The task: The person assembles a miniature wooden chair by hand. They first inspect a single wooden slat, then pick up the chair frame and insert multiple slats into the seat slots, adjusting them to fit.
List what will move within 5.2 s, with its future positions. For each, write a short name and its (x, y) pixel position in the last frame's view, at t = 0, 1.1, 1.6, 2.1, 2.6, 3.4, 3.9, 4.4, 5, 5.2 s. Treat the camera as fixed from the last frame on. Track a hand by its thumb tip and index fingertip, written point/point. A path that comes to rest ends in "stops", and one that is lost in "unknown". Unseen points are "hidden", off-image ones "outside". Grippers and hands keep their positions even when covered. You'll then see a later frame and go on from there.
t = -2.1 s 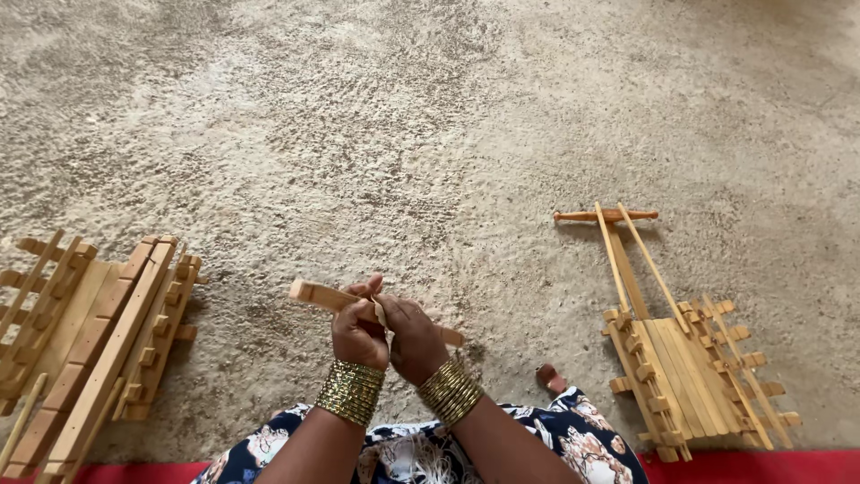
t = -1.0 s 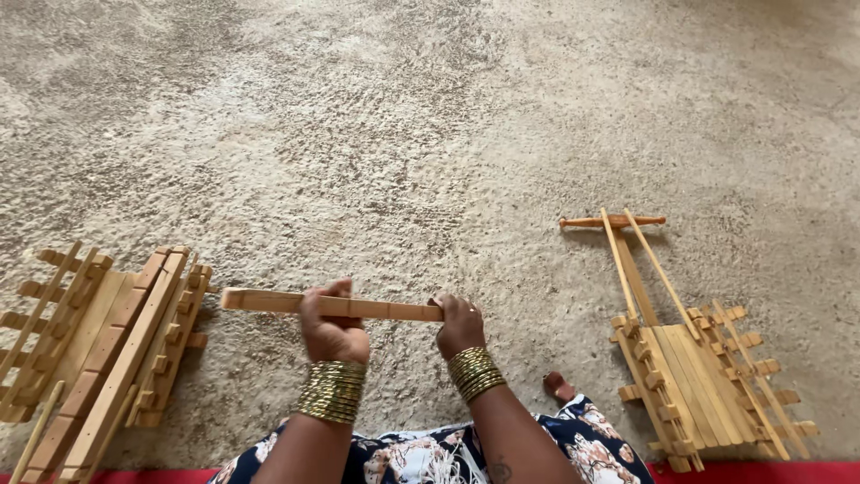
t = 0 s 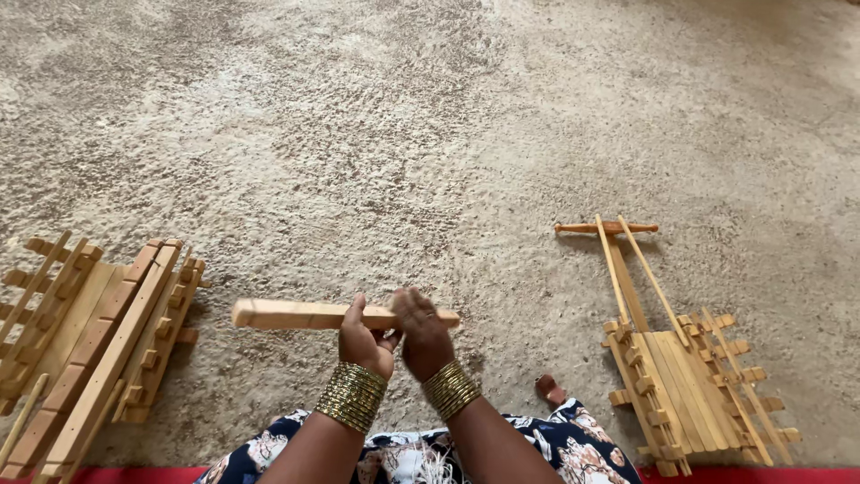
notched wooden slat: (344, 316) (346, 312) (342, 309) (311, 300) (320, 309) (349, 307) (330, 298) (328, 291) (294, 288) (292, 287)
left hand: (355, 299)/(368, 301) (347, 291)/(354, 294) (334, 293)/(348, 298) (309, 286)/(324, 290) (338, 289)/(335, 294) (372, 295)/(363, 290) (346, 288)/(338, 277) (342, 289)/(335, 275) (299, 279)/(298, 277) (280, 274)/(288, 278)
right hand: (409, 315)/(396, 297) (384, 329)/(380, 310) (390, 320)/(377, 306) (421, 311)/(407, 305) (439, 309)/(424, 285) (385, 325)/(371, 306) (433, 310)/(423, 279) (429, 319)/(406, 285) (406, 315)/(403, 286) (397, 313)/(406, 284)

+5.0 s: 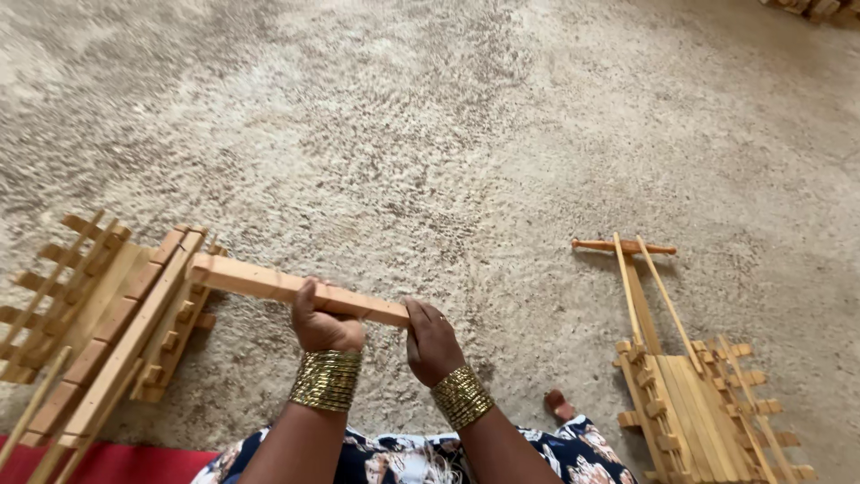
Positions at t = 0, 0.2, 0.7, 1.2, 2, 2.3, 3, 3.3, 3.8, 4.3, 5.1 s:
notched wooden slat: (306, 292) (305, 290) (308, 261) (372, 273) (463, 354) (415, 309) (428, 323) (455, 344) (363, 271) (293, 275) (152, 318)
small piece of sandpaper: hidden hidden hidden (397, 319) (502, 263) (418, 290) (407, 309) (401, 318) (392, 334) hidden hidden
left hand: (311, 283)/(310, 282) (295, 278)/(301, 281) (323, 272)/(343, 269) (362, 269)/(392, 279) (455, 339)/(465, 372) (408, 292)/(430, 308) (418, 310)/(436, 319) (437, 332)/(454, 335) (366, 259)/(375, 264) (348, 285)/(326, 259) (194, 349)/(169, 309)
right hand: (410, 324)/(409, 297) (402, 322)/(412, 295) (409, 349)/(402, 303) (405, 332)/(397, 330) (511, 293)/(499, 264) (439, 303)/(419, 286) (442, 335)/(423, 323) (495, 308)/(483, 279) (406, 353)/(391, 341) (397, 340)/(383, 311) (217, 362)/(194, 353)

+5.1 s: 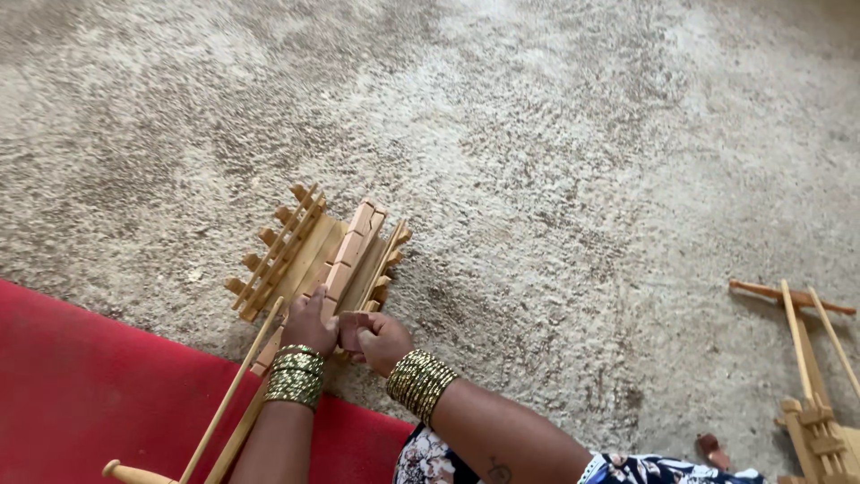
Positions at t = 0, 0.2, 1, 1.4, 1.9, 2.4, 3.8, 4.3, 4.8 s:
notched wooden slat: (333, 282) (341, 278) (404, 299) stops
miniature wooden frame with slatted seat and crossbar: (826, 410) (826, 410) (826, 410) (826, 410) (826, 410) outside (659, 334) (633, 337) (638, 336)
small piece of sandpaper: hidden hidden hidden hidden (687, 416) (693, 418) (606, 383) (581, 359) (596, 351)
left hand: (339, 316)/(324, 276) (342, 310)/(328, 280) (500, 349)/(493, 317) (609, 420)/(602, 403) (666, 395)/(663, 387) (648, 414)/(648, 409) (503, 304)/(511, 312) (532, 340)/(523, 329) (528, 340)/(527, 333)
right hand: (358, 332)/(340, 320) (356, 337)/(335, 321) (616, 404)/(611, 386) (758, 429)/(761, 430) (693, 419)/(696, 423) (710, 430)/(702, 419) (595, 387)/(591, 381) (581, 360)/(580, 347) (595, 359)/(594, 352)

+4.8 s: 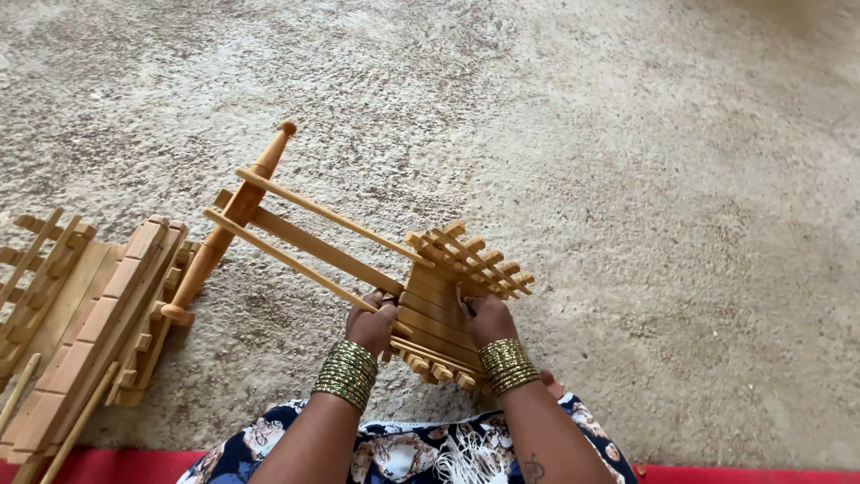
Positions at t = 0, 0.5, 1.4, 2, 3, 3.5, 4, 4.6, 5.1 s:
miniature wooden frame with slatted seat and crossbar: (418, 296) (416, 297) (421, 296) (420, 296) (413, 297) (404, 282) (393, 272) (401, 272) (405, 269)
small piece of sandpaper: (465, 301) (430, 300) (477, 289) (482, 294) hidden hidden (402, 315) hidden hidden
left hand: (393, 307)/(395, 299) (398, 307)/(393, 295) (401, 308)/(406, 306) (401, 306)/(396, 297) (392, 307)/(395, 300) (378, 299)/(372, 281) (371, 296)/(371, 281) (379, 297)/(371, 274) (382, 294)/(377, 262)
right hand: (464, 308)/(463, 302) (439, 302)/(433, 287) (483, 296)/(481, 287) (480, 296)/(478, 284) (438, 312)/(438, 297) (414, 315)/(407, 311) (414, 322)/(405, 312) (417, 328)/(406, 325) (428, 325)/(417, 307)

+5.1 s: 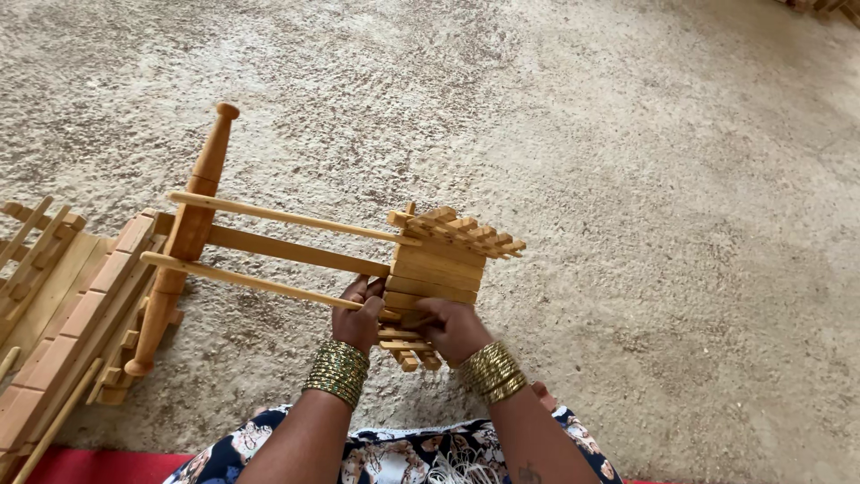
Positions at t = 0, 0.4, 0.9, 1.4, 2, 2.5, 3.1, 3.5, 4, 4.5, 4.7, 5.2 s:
miniature wooden frame with slatted seat and crossbar: (404, 274) (406, 276) (406, 275) (411, 274) (412, 271) (403, 273) (403, 273) (405, 274) (408, 274) (422, 273) (417, 273) (412, 274)
small piece of sandpaper: hidden hidden hidden (407, 338) hidden hidden hidden hidden (456, 336) (525, 249) (505, 240) (478, 251)
left hand: (377, 298)/(373, 265) (380, 299)/(375, 263) (377, 300)/(375, 267) (385, 298)/(381, 267) (388, 292)/(387, 262) (377, 293)/(374, 269) (378, 296)/(375, 270) (380, 295)/(376, 261) (381, 297)/(381, 262) (396, 299)/(400, 264) (391, 299)/(391, 264) (389, 299)/(388, 268)
right hand: (423, 332)/(412, 313) (443, 341)/(431, 328) (414, 346)/(389, 337) (409, 347)/(385, 339) (426, 355)/(399, 334) (444, 356)/(407, 339) (427, 350)/(404, 332) (459, 348)/(448, 330) (465, 342)/(448, 327) (512, 262)/(515, 257) (490, 254)/(498, 244) (470, 261)/(476, 242)

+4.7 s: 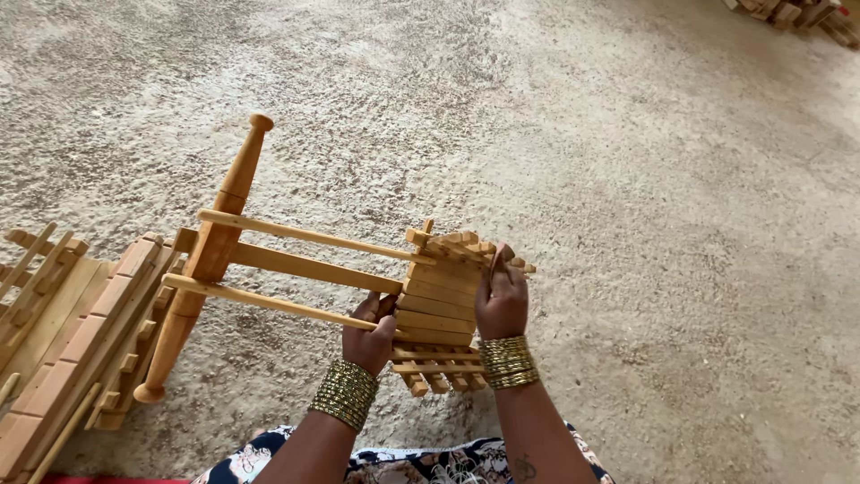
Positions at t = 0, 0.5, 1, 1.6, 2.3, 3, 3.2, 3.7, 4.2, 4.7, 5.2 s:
small piece of sandpaper: (500, 255) (474, 267) (474, 264) (489, 269) (455, 266) (462, 265) (462, 265) (463, 264) (464, 263) hidden hidden
left hand: (388, 317)/(388, 282) (387, 317)/(385, 286) (384, 318)/(376, 291) (389, 319)/(384, 296) (387, 321)/(381, 292) (396, 320)/(396, 288) (394, 318)/(390, 292) (402, 323)/(402, 289) (407, 320)/(408, 288) (413, 315)/(412, 285) (411, 314)/(412, 297)
right hand: (486, 270)/(493, 260) (466, 277)/(471, 258) (464, 278)/(477, 251) (481, 278)/(482, 271) (448, 281)/(448, 277) (454, 283)/(468, 257) (482, 287)/(486, 254) (447, 285)/(449, 253) (459, 287)/(459, 273) (449, 260)/(442, 244) (482, 274)/(471, 258)

